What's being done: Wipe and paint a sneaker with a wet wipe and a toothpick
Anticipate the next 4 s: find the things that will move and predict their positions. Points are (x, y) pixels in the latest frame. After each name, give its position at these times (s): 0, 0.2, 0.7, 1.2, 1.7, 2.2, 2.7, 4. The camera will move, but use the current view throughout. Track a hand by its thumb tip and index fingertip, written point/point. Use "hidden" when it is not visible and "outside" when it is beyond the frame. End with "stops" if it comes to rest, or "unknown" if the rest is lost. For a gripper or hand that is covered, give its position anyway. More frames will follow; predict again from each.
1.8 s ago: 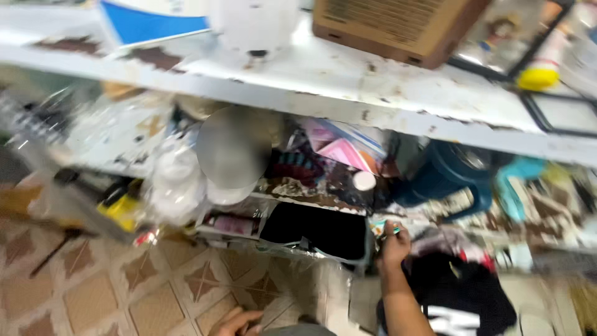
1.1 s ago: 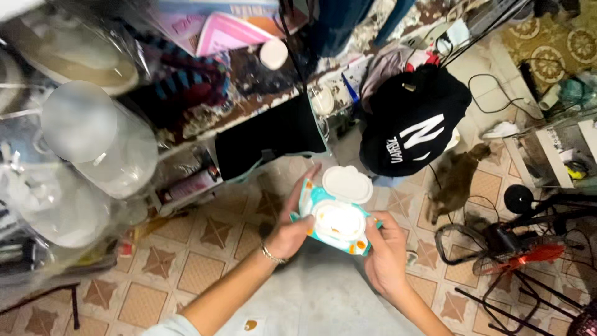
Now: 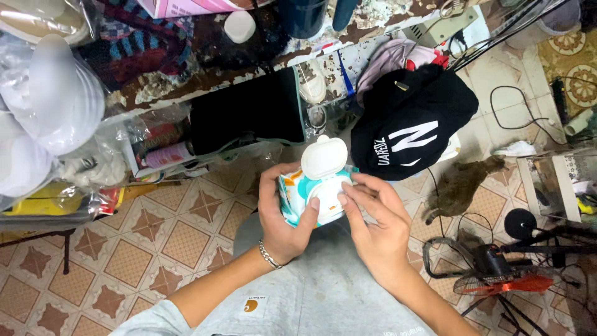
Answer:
teal and white wet wipe pack: (317, 196) (304, 184) (281, 192) (285, 199) (276, 205) (256, 210) (214, 233) (218, 170)
left hand: (314, 198)/(293, 169) (301, 184)/(282, 154) (281, 189)/(276, 163) (283, 194)/(285, 169) (283, 219)/(278, 181) (253, 209)/(248, 183) (209, 235)/(196, 216) (191, 169)/(189, 134)
right hand: (343, 192)/(344, 185) (330, 182)/(327, 173) (297, 196)/(302, 197) (303, 206)/(307, 197) (289, 211)/(288, 188) (266, 202)/(261, 200) (233, 226)/(222, 224) (385, 140)/(376, 128)

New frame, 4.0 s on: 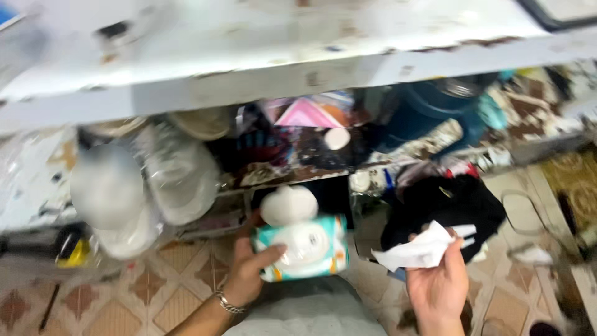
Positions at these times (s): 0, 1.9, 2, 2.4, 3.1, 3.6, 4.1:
white wet wipe: (420, 249) outside outside outside outside outside outside
right hand: (452, 242)/(442, 229) outside outside outside outside outside outside

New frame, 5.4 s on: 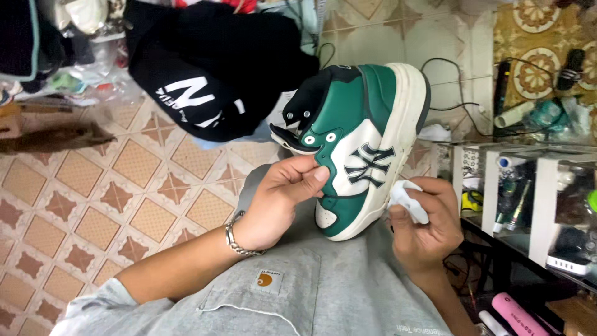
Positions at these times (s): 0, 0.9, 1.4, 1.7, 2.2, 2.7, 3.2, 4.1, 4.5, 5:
white wet wipe: (407, 200) (405, 160) (462, 147) (478, 137) (486, 141) (482, 144) (472, 149) (463, 155) (470, 162) (478, 161)
green and white high-top sneaker: (359, 149) (362, 125) (424, 119) (435, 115) (434, 125) (425, 129) (421, 132) stops
left hand: (321, 171)/(333, 168) (323, 156)/(336, 162) (392, 152)/(402, 169) (404, 149)/(415, 165) (406, 156)/(420, 171) (399, 161)/(413, 171) (396, 160)/(410, 171) (395, 162)/(410, 174) (389, 162)/(400, 174) (394, 163)/(405, 178)
right hand: (395, 202)/(405, 196) (390, 160)/(395, 155) (455, 141)/(447, 145) (470, 134)/(465, 135) (476, 136)/(471, 140) (472, 139)/(464, 143) (460, 141)/(455, 144) (461, 152)/(449, 156) (467, 162)/(457, 164) (469, 149)/(460, 160)

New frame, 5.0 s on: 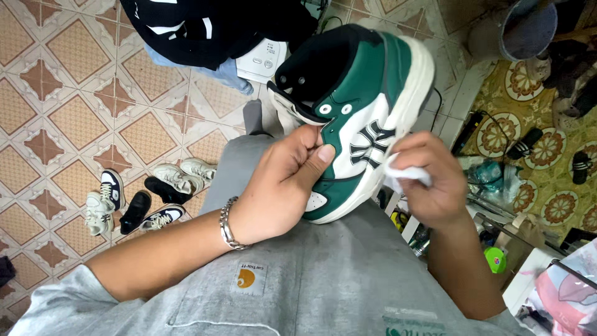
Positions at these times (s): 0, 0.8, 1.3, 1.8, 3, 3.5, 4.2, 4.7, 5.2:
white wet wipe: (403, 175) (388, 177) (434, 171) (400, 179) (361, 208) (363, 209) (406, 199) (355, 212) (362, 209)
green and white high-top sneaker: (359, 121) (359, 123) (364, 122) (316, 176) (325, 183) (326, 180) (329, 185) (324, 186) (323, 184)
left hand: (323, 145)/(329, 164) (320, 147)/(326, 169) (312, 128)/(324, 139) (300, 155)/(311, 157) (323, 174)/(308, 190) (328, 173)/(312, 190) (327, 170)/(296, 184) (326, 174)/(305, 186) (326, 173)/(304, 185)
right hand: (401, 161)/(388, 167) (383, 173)/(374, 169) (448, 167)/(436, 166) (399, 165)/(398, 166) (362, 192)/(344, 198) (364, 195)/(347, 197) (409, 187)/(399, 182) (371, 206)/(347, 200) (360, 197)/(348, 197)

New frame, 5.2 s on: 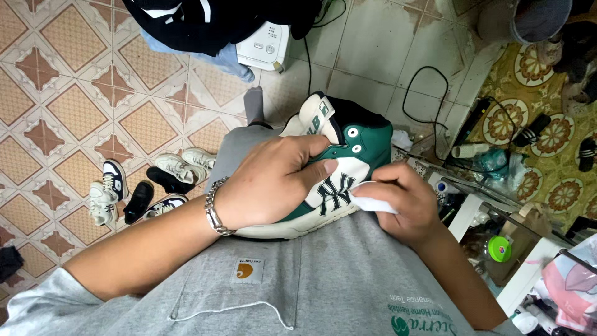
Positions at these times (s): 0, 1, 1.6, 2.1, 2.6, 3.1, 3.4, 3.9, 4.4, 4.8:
white wet wipe: (370, 201) (374, 200) (366, 202) (366, 203) (419, 184) (448, 165) (413, 205) (380, 214) (375, 204) (381, 203)
green and white high-top sneaker: (331, 175) (334, 176) (330, 177) (329, 178) (330, 163) (348, 95) (349, 114) (350, 125) (335, 119) (344, 111)
left hand: (334, 164)/(310, 177) (335, 162)/(311, 175) (332, 166)/(312, 178) (331, 168)/(313, 179) (323, 143)/(288, 159) (327, 103)/(336, 105) (348, 169)/(344, 148) (356, 193)/(337, 213) (349, 200)/(345, 169) (354, 192)/(348, 166)
right hand: (369, 188)/(356, 188) (369, 186)/(357, 188) (368, 188)/(350, 190) (366, 194)/(351, 192) (425, 177)/(428, 173) (452, 143)/(454, 144) (399, 186)/(403, 187) (383, 199)/(380, 189) (374, 187)/(367, 180) (389, 186)/(381, 180)

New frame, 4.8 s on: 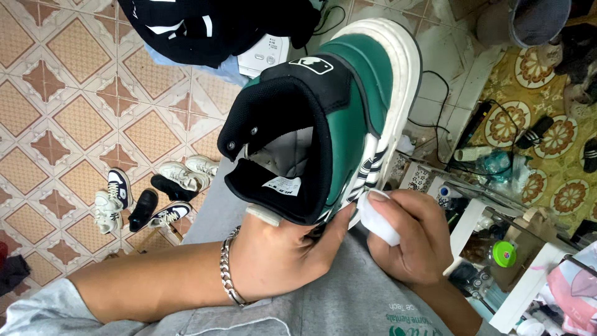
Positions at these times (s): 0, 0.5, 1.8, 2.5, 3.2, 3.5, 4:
white wet wipe: (377, 218) (365, 207) (375, 219) (376, 217) (413, 207) (421, 208) (376, 211)
green and white high-top sneaker: (338, 133) (326, 128) (334, 133) (333, 141) (330, 169) stops
left hand: (350, 210)/(343, 186) (350, 208)/(336, 196) (344, 203)/(330, 219) (343, 202)/(296, 229) (317, 194)/(340, 167) (313, 194)/(320, 182) (314, 192)/(313, 181)
right hand: (384, 202)/(377, 196) (366, 197)/(365, 186) (375, 205)/(373, 199) (368, 197)/(368, 195) (425, 202)/(411, 177) (423, 190)/(433, 194) (357, 208)/(358, 200)

